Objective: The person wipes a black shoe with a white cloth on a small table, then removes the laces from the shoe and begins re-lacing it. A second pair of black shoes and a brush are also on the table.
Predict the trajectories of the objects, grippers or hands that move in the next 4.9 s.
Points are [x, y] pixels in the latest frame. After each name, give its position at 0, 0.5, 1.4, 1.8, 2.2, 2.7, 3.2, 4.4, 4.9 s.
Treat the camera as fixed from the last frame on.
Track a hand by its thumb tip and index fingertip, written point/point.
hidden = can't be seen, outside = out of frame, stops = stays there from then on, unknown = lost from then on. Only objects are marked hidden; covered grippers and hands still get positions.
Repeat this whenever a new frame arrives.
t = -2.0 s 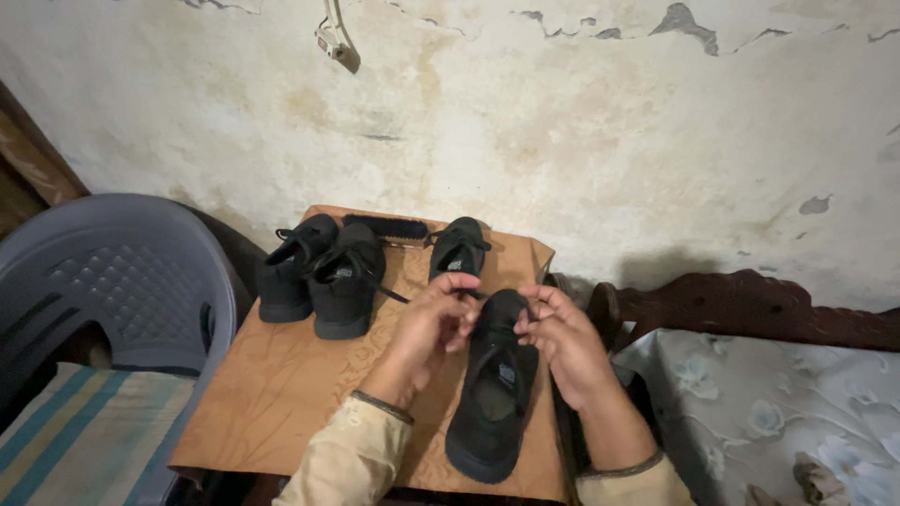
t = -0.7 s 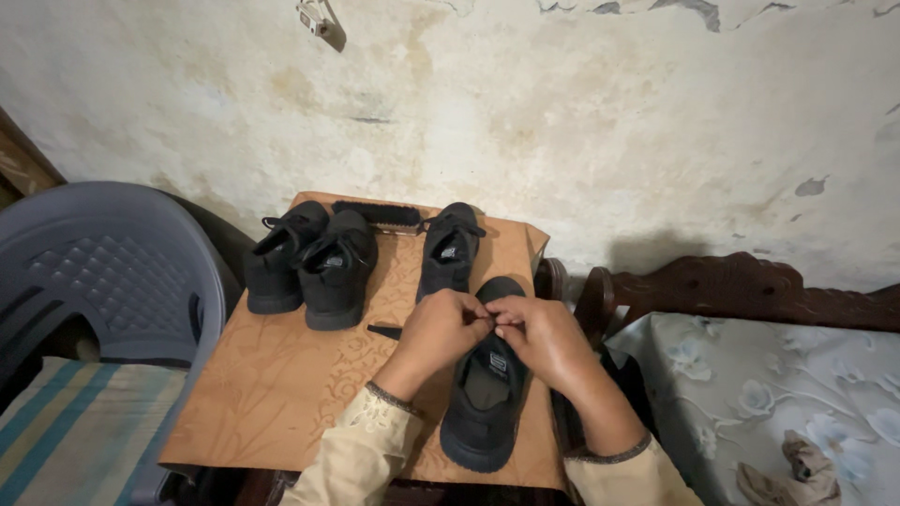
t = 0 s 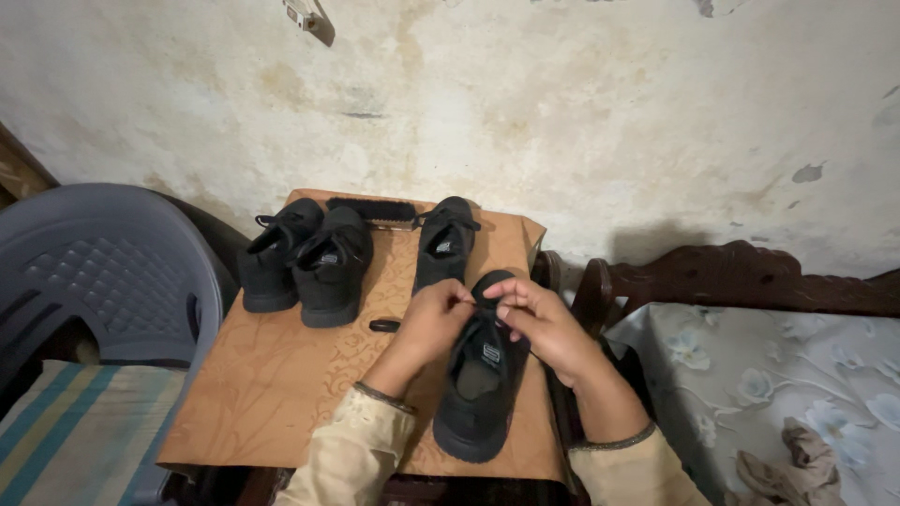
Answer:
black shoelace: [482, 309] [492, 300] [490, 312] [487, 321] [489, 314] [482, 313] [493, 327] [491, 321] [490, 316]
left hand: [470, 305]/[471, 305] [481, 306]/[486, 289] [323, 213]/[333, 206] [302, 225]/[292, 202] [466, 320]/[479, 295] [460, 327]/[470, 294] [487, 343]/[485, 325] [478, 312]/[483, 317] [485, 321]/[483, 298]
right hand: [499, 310]/[487, 295] [516, 290]/[502, 259] [668, 228]/[641, 224] [718, 232]/[724, 217] [506, 329]/[529, 291] [502, 321]/[507, 311] [513, 328]/[513, 296] [509, 329]/[505, 308] [508, 328]/[504, 308]

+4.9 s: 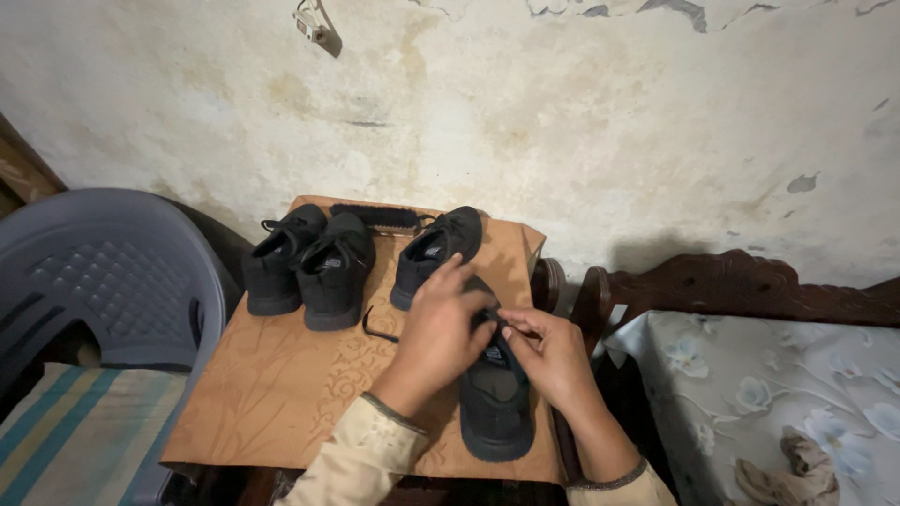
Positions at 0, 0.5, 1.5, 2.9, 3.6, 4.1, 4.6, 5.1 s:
black sneaker: [492, 372] [494, 371] [493, 372] [490, 368] [494, 372] [493, 370] [489, 369] [466, 371]
black shoelace: [492, 320] [493, 325] [492, 326] [463, 321] [494, 327] [487, 323] [463, 322] [472, 324]
left hand: [487, 326]/[485, 304] [477, 324]/[478, 319] [481, 319]/[479, 319] [433, 282]/[430, 283] [487, 334]/[485, 321] [473, 312]/[466, 309] [438, 291]/[432, 278] [460, 328]/[457, 301]
right hand: [510, 333]/[505, 314] [509, 330]/[505, 310] [506, 330]/[502, 308] [509, 331]/[506, 309] [510, 329]/[507, 309] [507, 330]/[502, 315] [497, 331]/[489, 306] [493, 340]/[488, 306]

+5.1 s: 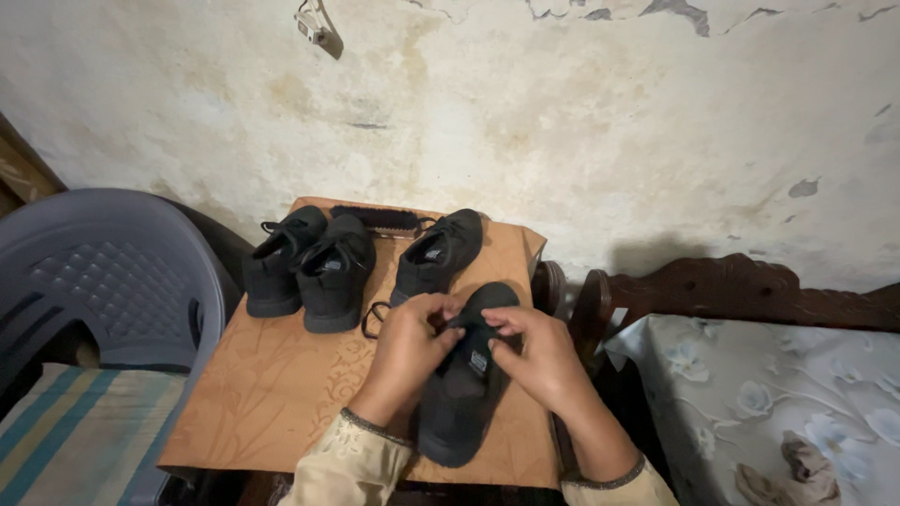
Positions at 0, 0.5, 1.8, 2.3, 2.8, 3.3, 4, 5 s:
black shoelace: [472, 329] [471, 336] [476, 341] [482, 345] [488, 322] [477, 336] [487, 324] [482, 313]
left hand: [460, 333]/[457, 306] [456, 345]/[446, 334] [451, 330]/[460, 323] [454, 333]/[462, 327] [448, 325]/[455, 326] stops
right hand: [493, 345]/[488, 311] [486, 322]/[482, 309] [480, 329]/[476, 321] [488, 328]/[483, 321] [500, 303]/[498, 307] [476, 321]/[478, 324] [507, 299]/[497, 301] [500, 297]/[494, 299]

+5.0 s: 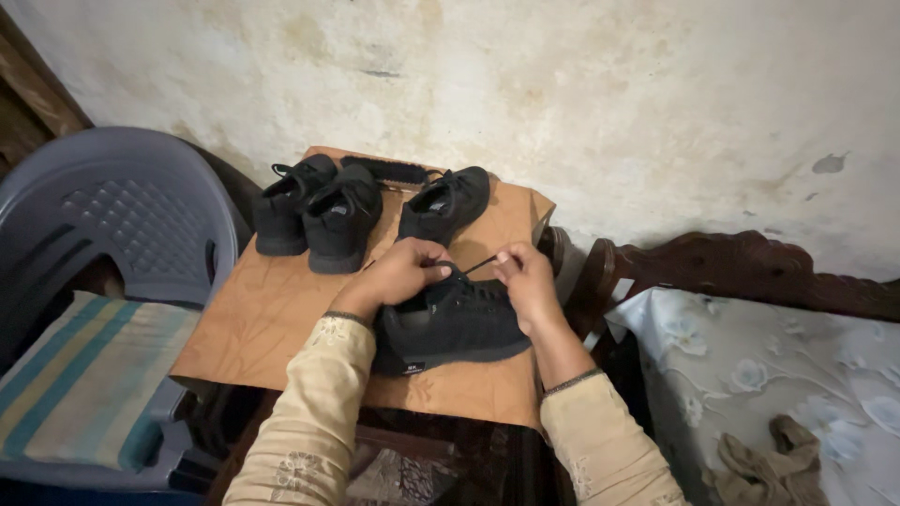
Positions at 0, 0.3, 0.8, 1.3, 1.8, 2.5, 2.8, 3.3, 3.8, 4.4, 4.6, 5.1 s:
black shoelace: [480, 267] [468, 281] [471, 284] [484, 266] [468, 277] [471, 263] [475, 258] [460, 270] [478, 265] [471, 270] [485, 259] [464, 269]
left hand: [449, 274]/[449, 274] [446, 273]/[447, 276] [447, 272]/[448, 276] [442, 274]/[446, 272] [410, 234]/[415, 222] [447, 258]/[444, 258] [443, 259]/[444, 262] [440, 265]/[445, 268] [439, 267]/[443, 268] [442, 266]/[447, 269] [441, 264]/[445, 268] [442, 264]/[447, 260]
right hand: [498, 252]/[493, 255] [470, 274]/[467, 268] [474, 275]/[473, 277] [504, 249]/[493, 254] [485, 259]/[474, 244] [483, 251]/[478, 251] [494, 242]/[486, 242] [470, 269]/[463, 268] [491, 247]/[480, 247] [476, 259]/[472, 263] [512, 228]/[499, 230] [508, 234]/[509, 225]

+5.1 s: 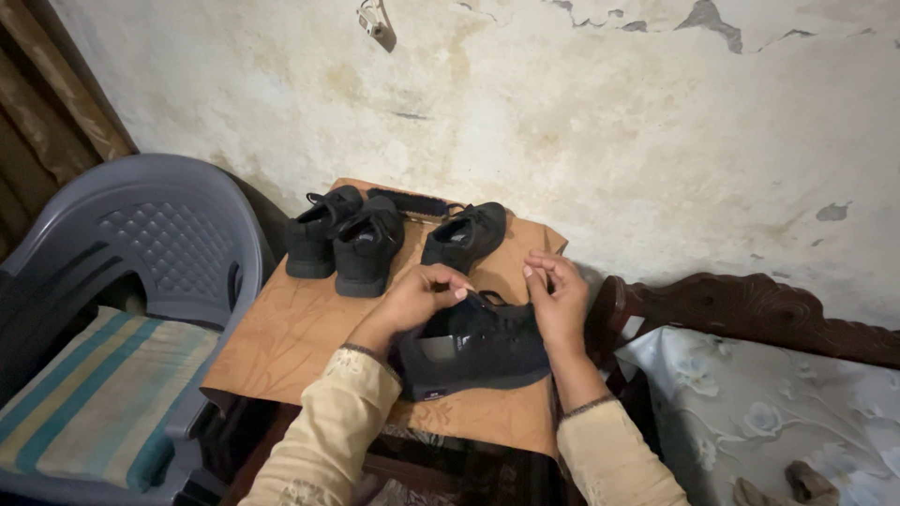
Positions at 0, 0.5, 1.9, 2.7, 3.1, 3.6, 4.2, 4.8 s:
black shoelace: [492, 302] [492, 302] [488, 299] [457, 289] [470, 291] [471, 290] [471, 291] [461, 295]
left hand: [463, 294]/[468, 291] [451, 293]/[454, 286] [447, 290]/[442, 277] [451, 285]/[448, 293] stops
right hand: [528, 268]/[529, 259] [499, 328]/[496, 307] [496, 302]/[501, 301] [460, 296]/[465, 288] [477, 290]/[481, 280] [478, 288]/[477, 281] [480, 286]/[483, 282] [467, 293]/[470, 287]

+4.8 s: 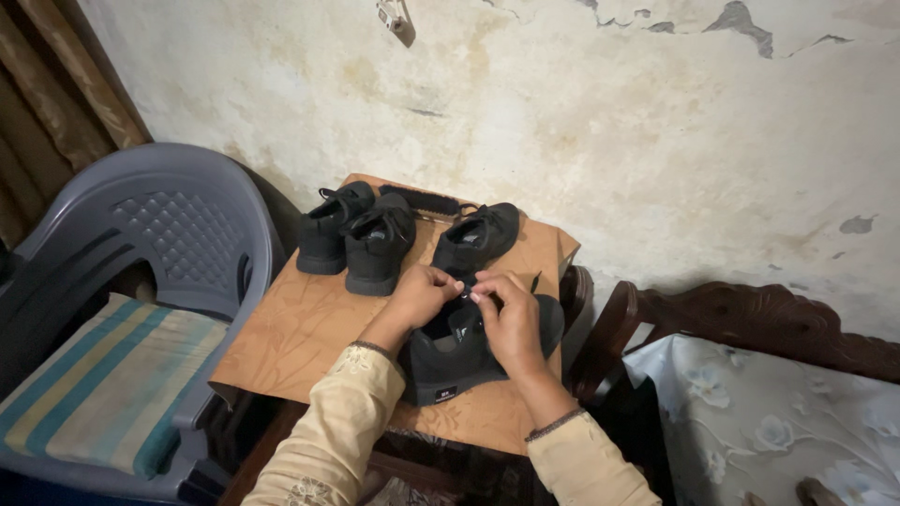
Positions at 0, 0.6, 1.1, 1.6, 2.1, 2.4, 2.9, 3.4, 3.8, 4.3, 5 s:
black sneaker: [472, 350] [473, 351] [473, 351] [471, 352] [472, 353] [469, 353] [470, 344] [497, 357] [487, 354] stops
black shoelace: [471, 298] [469, 297] [476, 299] [491, 288] [473, 301] [506, 290] [541, 299] [485, 309] [485, 326] [504, 316] [524, 306]
left hand: [461, 286]/[452, 292] [460, 286]/[453, 291] [459, 286]/[451, 293] [460, 286]/[452, 293] [458, 285]/[451, 292] [457, 287]/[450, 292] [448, 298]/[445, 301] [468, 326]/[467, 309] [484, 356]/[480, 346] [453, 323]/[454, 320] [476, 331]/[467, 304]
right hand: [476, 295]/[479, 289] [476, 298]/[477, 286] [472, 302]/[477, 277] [503, 280]/[508, 272] [473, 299]/[480, 292] [524, 274]/[521, 273] [575, 261]/[584, 244] [498, 315]/[501, 290] [516, 311]/[517, 288] [522, 312]/[526, 289] [611, 251]/[602, 242]

